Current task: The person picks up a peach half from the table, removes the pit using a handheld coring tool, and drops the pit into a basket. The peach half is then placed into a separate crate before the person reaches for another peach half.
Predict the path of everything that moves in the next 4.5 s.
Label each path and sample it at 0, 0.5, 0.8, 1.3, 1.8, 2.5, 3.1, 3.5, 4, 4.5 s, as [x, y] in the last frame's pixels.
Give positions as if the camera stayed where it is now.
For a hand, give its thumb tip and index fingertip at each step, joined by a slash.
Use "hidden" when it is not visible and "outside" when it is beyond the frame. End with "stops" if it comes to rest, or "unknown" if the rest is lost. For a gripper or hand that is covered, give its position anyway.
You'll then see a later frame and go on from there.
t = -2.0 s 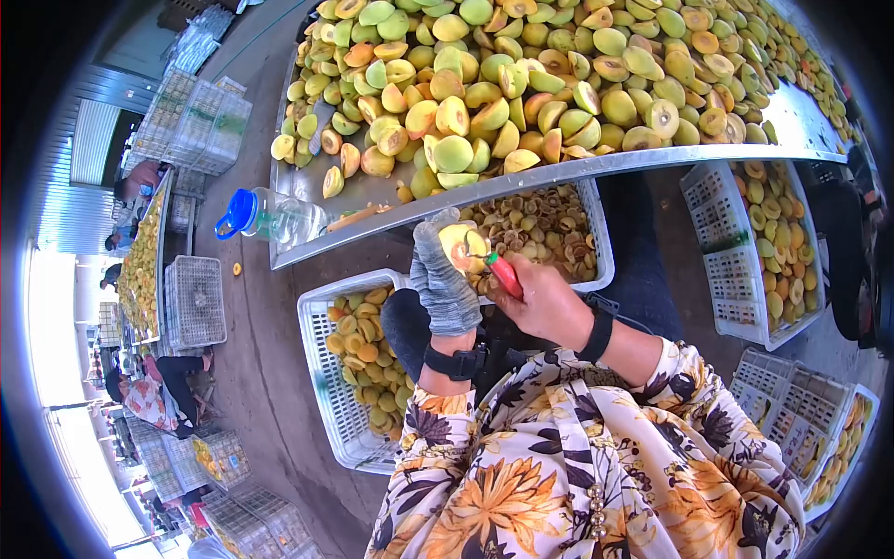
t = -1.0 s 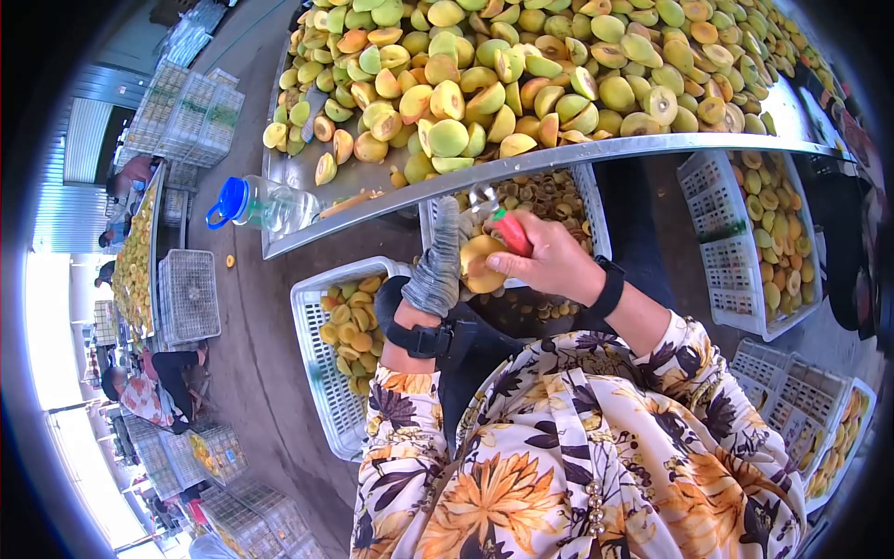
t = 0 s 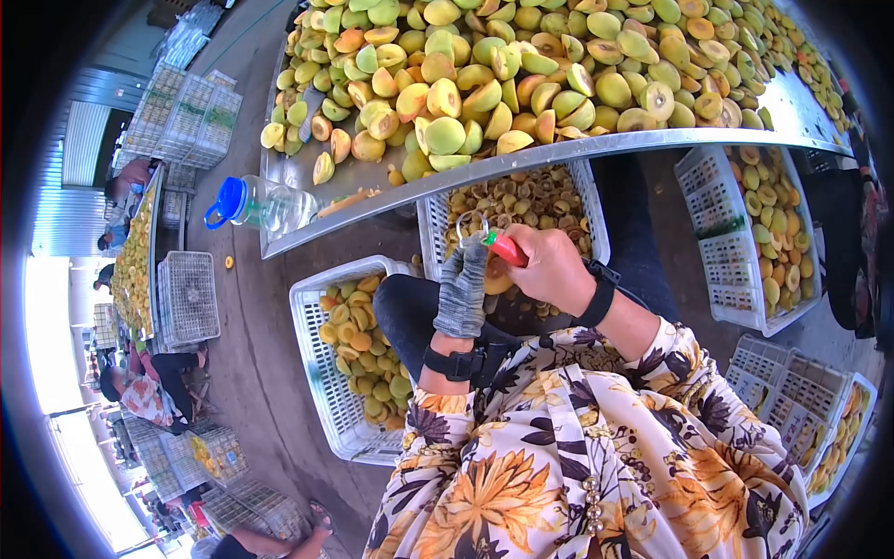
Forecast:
red-handled coring tool: [499, 245] [502, 241] [499, 261] [504, 267] [502, 281] [497, 281] [493, 294] [494, 299] [497, 296] [501, 296]
yellow peach half: [493, 274] [460, 260] [467, 255] [483, 251] [487, 261] [481, 255] [457, 271] [454, 276] [459, 277] [462, 276]
left hand: [478, 245]/[490, 238] [432, 234]/[456, 234] [434, 226]/[452, 220] [451, 229]/[468, 218] [462, 233]/[476, 231] [483, 247]/[485, 227] [436, 245]/[450, 242] [431, 251]/[450, 250] [436, 249]/[455, 248] [445, 251]/[458, 251]
right hand: [497, 265]/[501, 243] [484, 267]/[502, 265] [495, 287]/[511, 265] [504, 290]/[519, 276] [508, 305]/[512, 290] [498, 309]/[503, 302] [522, 294]/[531, 240] [547, 288]/[556, 262] [552, 291]/[561, 271] [550, 291]/[558, 273]

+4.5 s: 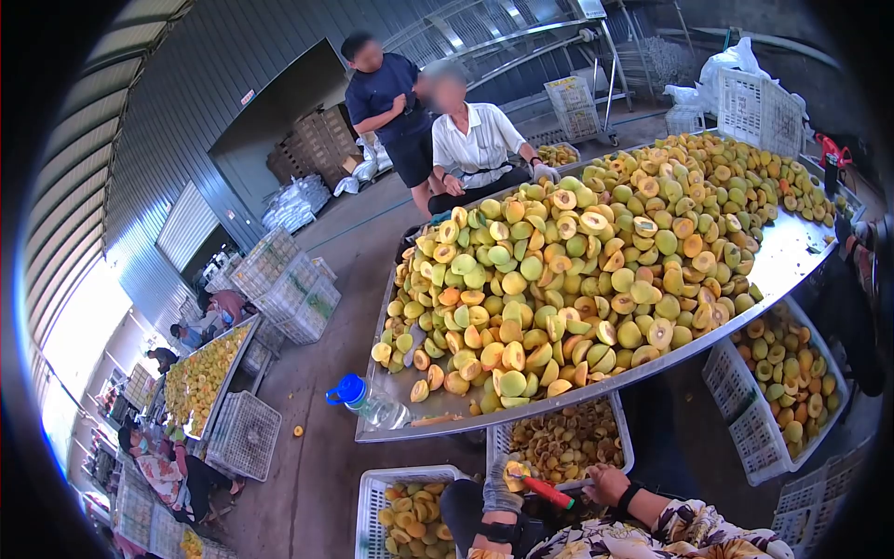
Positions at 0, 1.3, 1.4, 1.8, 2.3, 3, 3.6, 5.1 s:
right hand: [583, 490]/[591, 477] [611, 434]/[623, 432] [613, 429]/[626, 432] [612, 432]/[626, 432] [616, 444]/[627, 442] [616, 431]/[601, 420] [630, 455]/[641, 433] [640, 473]/[640, 468]

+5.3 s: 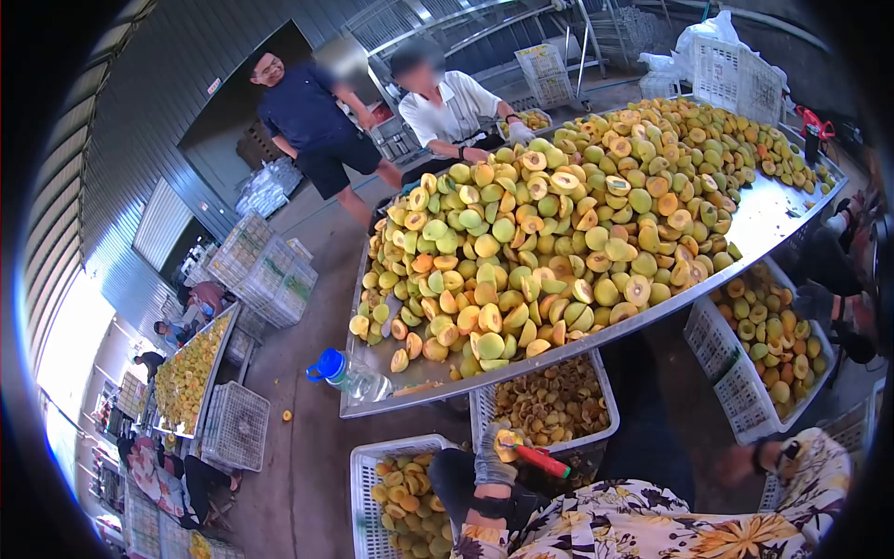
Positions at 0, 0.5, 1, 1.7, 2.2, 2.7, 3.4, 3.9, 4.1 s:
red-handled coring tool: [536, 458] [547, 457] [538, 462] [539, 458] [521, 431] [526, 432] [525, 439] stops
yellow peach half: [507, 444] [518, 441] [507, 448] [509, 443] [501, 421] [509, 421] [510, 427] [518, 426] [522, 423]
left hand: [493, 426]/[506, 427] [503, 420]/[515, 421] [492, 431]/[506, 430] [496, 426]/[507, 426] [486, 403]/[487, 395] [496, 402]/[501, 397] [504, 402]/[510, 403] [512, 400]/[519, 402] [512, 402]/[515, 401]
right hand: [718, 470]/[718, 466] [739, 464]/[742, 457] [591, 408]/[597, 381] [569, 428]/[572, 423] [531, 444]/[535, 423] [533, 451]/[538, 439] [536, 454]/[540, 446] [538, 460]/[542, 453] [535, 470]/[536, 468]

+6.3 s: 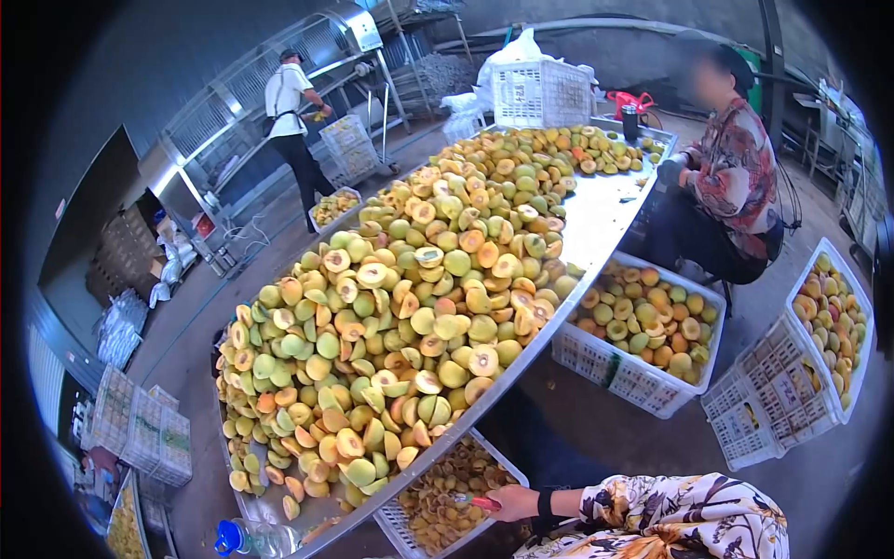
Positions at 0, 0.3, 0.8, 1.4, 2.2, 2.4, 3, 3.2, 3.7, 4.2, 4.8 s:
red-handled coring tool: [481, 502] [483, 506] [494, 501] [430, 500] [440, 517] [439, 510] [447, 514] [451, 527] [457, 533] [446, 533] [432, 496]
green-yellow peach half: [360, 471] [360, 471] [355, 470] [425, 527] [441, 530] [444, 528] [420, 532] [427, 530] [437, 527] [424, 530] [420, 521]
left hand: outside/[305, 555] [361, 475]/[338, 464] [368, 470]/[337, 459] [389, 511]/[443, 513] [419, 523]/[431, 517] [423, 522]/[425, 511] [394, 527]/[410, 519] [403, 524]/[415, 515] [416, 519]/[418, 512] [399, 515]/[414, 511] [388, 527]/[409, 507]
right hand: [491, 514]/[493, 508] [496, 515]/[492, 507] [504, 515]/[504, 507] [432, 526]/[427, 498] [445, 530]/[441, 514] [447, 525]/[448, 513] [450, 530]/[456, 515] [463, 537]/[462, 526] [475, 542]/[472, 533] [457, 545]/[454, 533] [425, 521]/[428, 514]

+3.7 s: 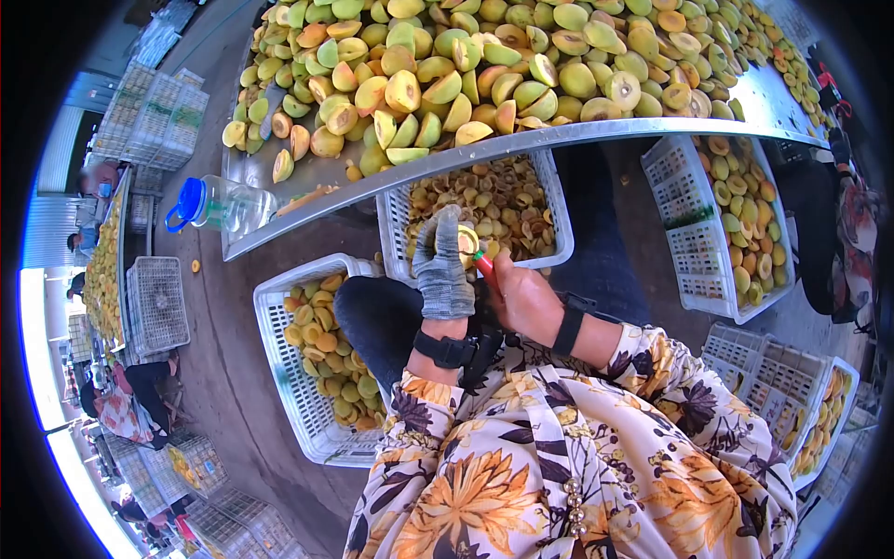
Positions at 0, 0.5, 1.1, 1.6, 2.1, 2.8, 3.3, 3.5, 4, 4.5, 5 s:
red-handled coring tool: [485, 266] [473, 258] [496, 196] [471, 253] [465, 268] [465, 274] [483, 225] [480, 218] [459, 254] [465, 263] [462, 273]
green-yellow peach half: [467, 245] [449, 240] [459, 222] [441, 230] [450, 244] [445, 256] [450, 266] [453, 251] [429, 250] [437, 248] [441, 260]
peach pit: [465, 245] [449, 239] [462, 224] [444, 230] [446, 245] [441, 255] [450, 267] [453, 252] [433, 239] [439, 246] [439, 259]
left hand: [448, 219]/[452, 212] [429, 203]/[448, 208] [413, 212]/[451, 198] [406, 215]/[409, 197] [422, 204]/[451, 210] [425, 216]/[451, 227] [413, 208]/[466, 221] [403, 218]/[442, 209] [380, 225]/[419, 215] [387, 223]/[428, 217] [428, 215]/[444, 222]
right hand: [498, 290]/[503, 276] [477, 283]/[483, 264] [469, 226]/[473, 218] [480, 277]/[484, 258] [481, 295]/[482, 276] [485, 295]/[483, 275] [470, 253]/[479, 229] [458, 253]/[462, 240] [466, 280]/[472, 262] [476, 278]/[485, 269] [479, 292]/[480, 275]

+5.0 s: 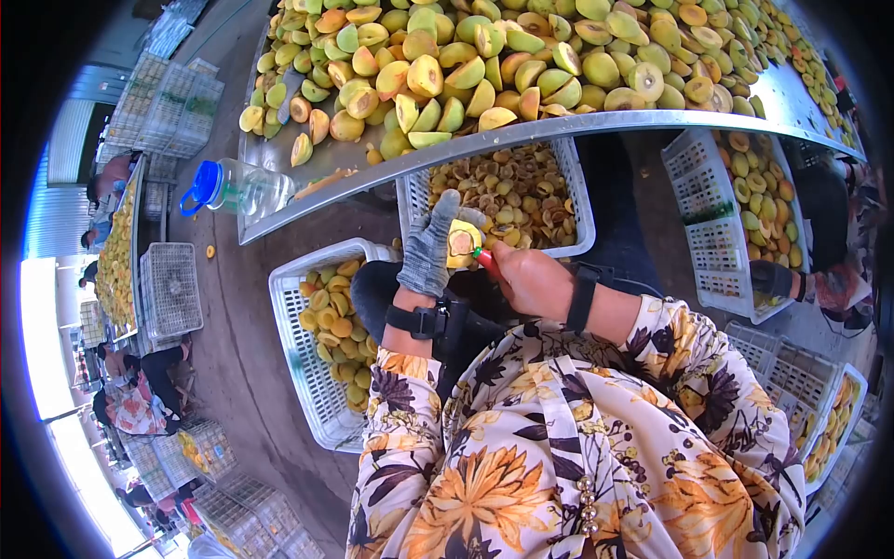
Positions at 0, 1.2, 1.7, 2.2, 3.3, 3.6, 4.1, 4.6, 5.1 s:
red-handled coring tool: [483, 259] [486, 266] [486, 255] [487, 267] [481, 228] [515, 211] [537, 213] [527, 172] [535, 161]
green-yellow peach half: [462, 245] [470, 243] [468, 231] [473, 241] [393, 248] hidden hidden hidden hidden
peach pit: [461, 243] [468, 246] [465, 236] [471, 246] [462, 199] [504, 194] [518, 191] hidden hidden
yellow peach half: [405, 112] [405, 112] [405, 112] [405, 112] [405, 112] [405, 112] [410, 110] [389, 118] [490, 194]
left hand: [451, 199]/[467, 206] [468, 190]/[484, 207] [446, 191]/[459, 192] [471, 203]/[486, 208] [357, 224]/[388, 218] [320, 282]/[311, 279] [415, 127]/[403, 91] [405, 128]/[391, 100] [447, 178]/[477, 157]
right hand: [501, 278]/[502, 261] [497, 286]/[496, 270] [496, 277]/[500, 267] [495, 302]/[494, 296] [483, 273]/[471, 268] [516, 249]/[526, 239] [535, 240]/[547, 235] [513, 191]/[526, 183] [508, 194]/[503, 188]

